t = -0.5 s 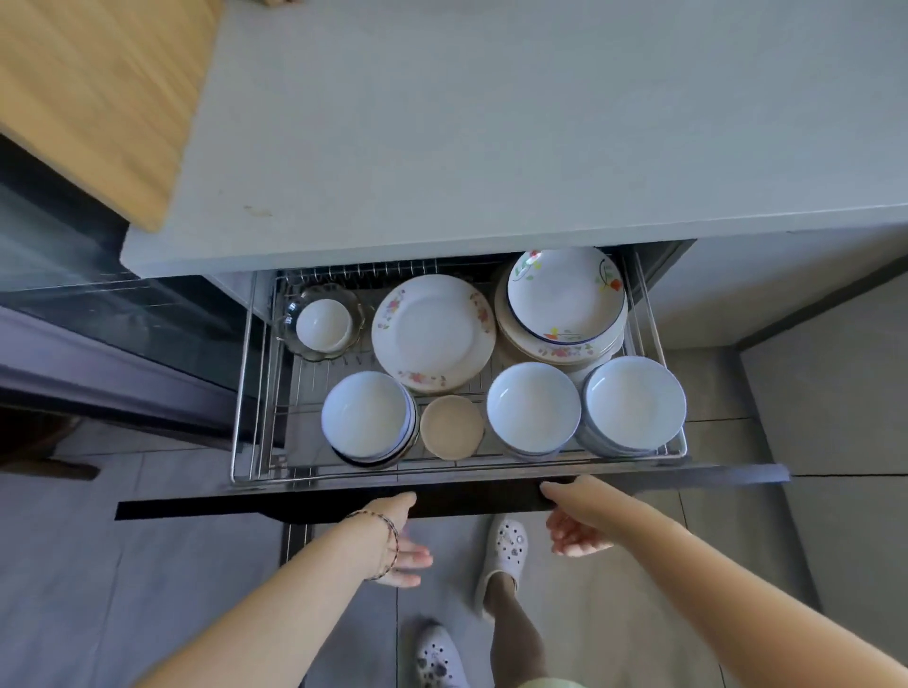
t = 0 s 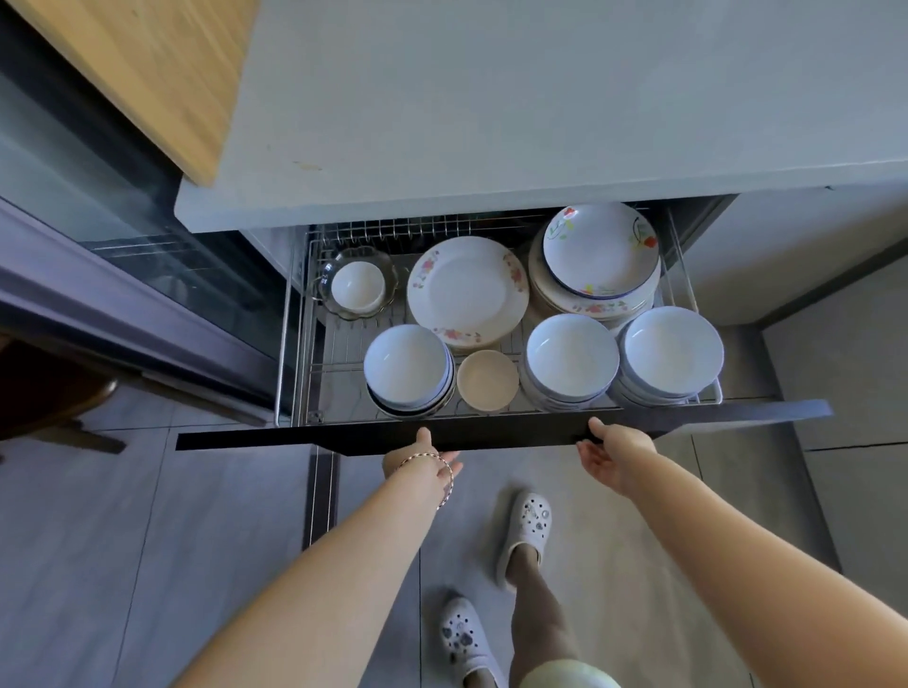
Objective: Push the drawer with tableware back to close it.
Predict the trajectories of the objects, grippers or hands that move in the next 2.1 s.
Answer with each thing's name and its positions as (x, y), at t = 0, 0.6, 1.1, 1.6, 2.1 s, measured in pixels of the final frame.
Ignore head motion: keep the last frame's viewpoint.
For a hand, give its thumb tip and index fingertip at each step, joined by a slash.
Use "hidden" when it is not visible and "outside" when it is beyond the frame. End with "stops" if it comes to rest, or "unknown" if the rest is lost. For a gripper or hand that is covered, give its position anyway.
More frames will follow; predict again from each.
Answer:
pull-out dish drawer with wire rack: (490, 369) (496, 300) (483, 234) (487, 224) (503, 197)
right hand: (582, 425)/(586, 438) (561, 317)/(563, 334) (555, 246)/(554, 245) (548, 230)/(562, 220) (571, 222)/(560, 237)

